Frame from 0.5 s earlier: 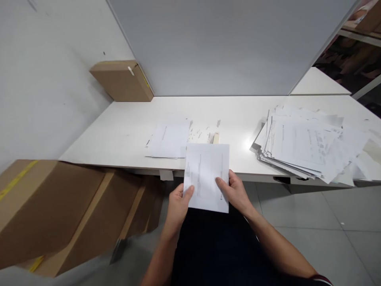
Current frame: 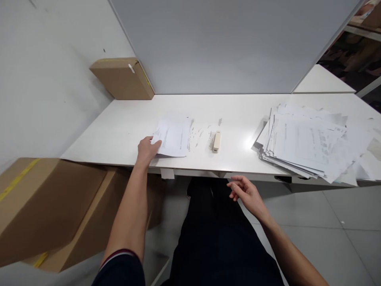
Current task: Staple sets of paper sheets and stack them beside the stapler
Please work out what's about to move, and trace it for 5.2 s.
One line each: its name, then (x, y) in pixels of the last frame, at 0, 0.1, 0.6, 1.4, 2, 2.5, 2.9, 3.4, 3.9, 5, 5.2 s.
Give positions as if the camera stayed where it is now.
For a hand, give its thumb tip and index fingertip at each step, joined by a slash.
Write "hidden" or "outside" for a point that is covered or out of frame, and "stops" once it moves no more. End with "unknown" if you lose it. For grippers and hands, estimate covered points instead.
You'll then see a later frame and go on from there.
cream stapler: (217, 141) (217, 141) (217, 141) (217, 141) (217, 141) (217, 141) (217, 141) (217, 141) (217, 141) (218, 135) (220, 132)
white paper set with faint print: (176, 143) (172, 138) stops
white paper set with text paragraphs: (299, 143) (299, 143) (299, 143) (301, 138) (257, 195) (247, 192) (246, 189) (245, 184) (241, 180) (185, 138) (196, 133)
right hand: (233, 183)/(232, 179) (236, 184)/(235, 180) (273, 158)/(275, 151) (296, 154)/(289, 149) (253, 162)/(248, 158) (263, 162)/(265, 154) (280, 158)/(278, 154) (267, 176)/(263, 172) (238, 210)/(233, 204) (219, 142)/(213, 140) (224, 131)/(218, 129)

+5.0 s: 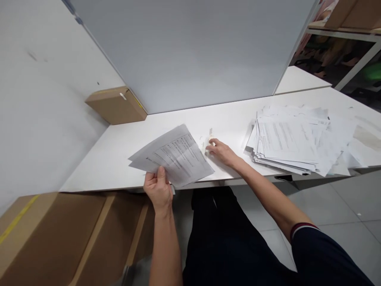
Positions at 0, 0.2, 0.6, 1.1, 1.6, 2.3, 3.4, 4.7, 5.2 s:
white paper set with text paragraphs: (174, 156) (183, 149) (204, 153) (201, 147) (199, 142) (203, 152) (232, 167) (165, 152) (166, 155)
left hand: (164, 166)/(159, 160) (171, 159)/(167, 153) (192, 155)/(189, 152) (189, 154)/(189, 153) (184, 152)/(176, 145) (192, 156)/(193, 153) (206, 150)/(209, 140) (205, 162)/(207, 151) (204, 159)/(206, 150)
right hand: (211, 152)/(205, 151) (214, 141)/(208, 140) (217, 148)/(212, 140) (214, 145)/(210, 139) (219, 143)/(216, 142) (220, 144)/(223, 148) (241, 164)/(238, 160) (177, 147)/(178, 149) (222, 151)/(222, 155)

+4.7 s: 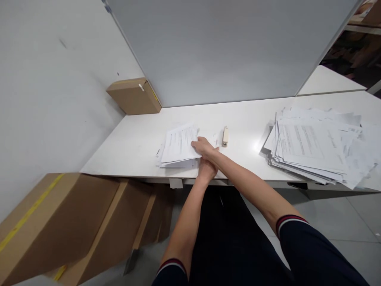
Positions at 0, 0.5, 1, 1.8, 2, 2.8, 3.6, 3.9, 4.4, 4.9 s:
white paper set with dark stripe: (307, 143) (307, 143) (307, 140) (251, 184) (249, 189) (272, 169) (230, 170) (230, 169) (230, 165) (225, 168)
left hand: (218, 159)/(221, 149) (217, 156)/(220, 148) (218, 156)/(220, 150) (232, 156)/(238, 159) (235, 162)/(232, 161) (210, 186)/(226, 194) (218, 162)/(216, 154) (218, 162)/(217, 155) (209, 156)/(217, 154) (217, 160)/(218, 157)
right hand: (192, 141)/(192, 144) (240, 150)/(238, 154) (286, 162)/(287, 151) (250, 184)/(244, 184) (248, 188)/(243, 183) (293, 187)/(285, 172) (285, 163)/(285, 153) (296, 157)/(287, 156) (228, 186)/(223, 182) (233, 183)/(227, 170)

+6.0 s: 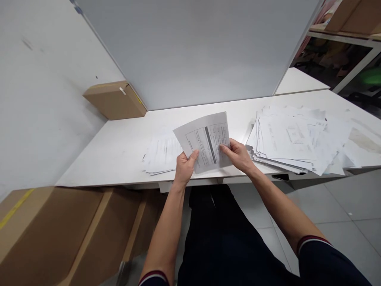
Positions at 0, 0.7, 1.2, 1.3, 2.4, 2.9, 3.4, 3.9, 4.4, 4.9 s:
white paper set with dark stripe: (205, 143) (230, 163) (227, 159) (227, 159) (167, 152) (159, 153) (169, 151) stops
left hand: (198, 152)/(198, 146) (203, 149)/(204, 141) (202, 149)/(209, 139) (202, 150)/(209, 139) (209, 149)/(207, 140) (204, 151)/(211, 141) stops
right hand: (221, 147)/(218, 146) (239, 161)/(236, 156) (237, 158)/(235, 155) (237, 158)/(234, 155) (182, 142)/(183, 143) (170, 146)/(174, 146) (205, 151)/(203, 150) (266, 157)/(269, 145) (270, 154)/(268, 149) (282, 147)/(272, 140)

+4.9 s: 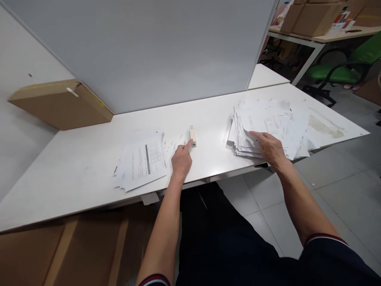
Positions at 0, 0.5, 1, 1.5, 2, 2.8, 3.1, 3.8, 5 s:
white paper set with dark stripe and tables: (262, 125) (262, 127) (262, 126) (223, 137) (197, 152) (201, 144) (201, 146) (193, 146) (202, 144)
left hand: (186, 152)/(191, 140) (186, 152)/(191, 140) (186, 152)/(191, 140) (181, 145)/(195, 149) (186, 149)/(189, 149) (140, 153)/(145, 147) (153, 147)/(166, 146) (179, 143)/(179, 149) (179, 146)/(185, 153)
right hand: (260, 139)/(251, 134) (246, 149)/(244, 144) (251, 141)/(247, 141) (222, 156)/(215, 153) (210, 145)/(209, 138) (213, 125)/(213, 132) (210, 129)/(211, 136) (204, 135)/(200, 131) (207, 132)/(205, 128)

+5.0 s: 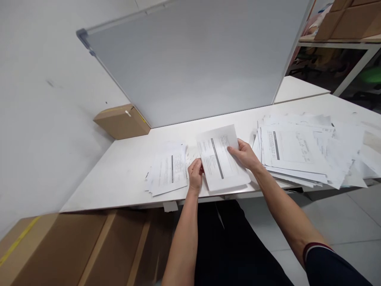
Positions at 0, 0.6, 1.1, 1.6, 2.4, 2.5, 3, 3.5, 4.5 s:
white paper set with dark stripe and tables: (222, 159) (237, 185) (235, 178) (235, 177) (242, 174) (210, 172) (167, 170) stops
left hand: (200, 160)/(206, 166) (199, 160)/(203, 165) (205, 165)/(212, 154) stops
right hand: (228, 148)/(226, 143) (237, 167)/(235, 167) (239, 163)/(237, 165) (239, 163)/(237, 165) (248, 159)/(243, 157) (219, 153)/(214, 152) (176, 154)/(177, 154) (195, 167)/(191, 163) (276, 164)/(274, 161)

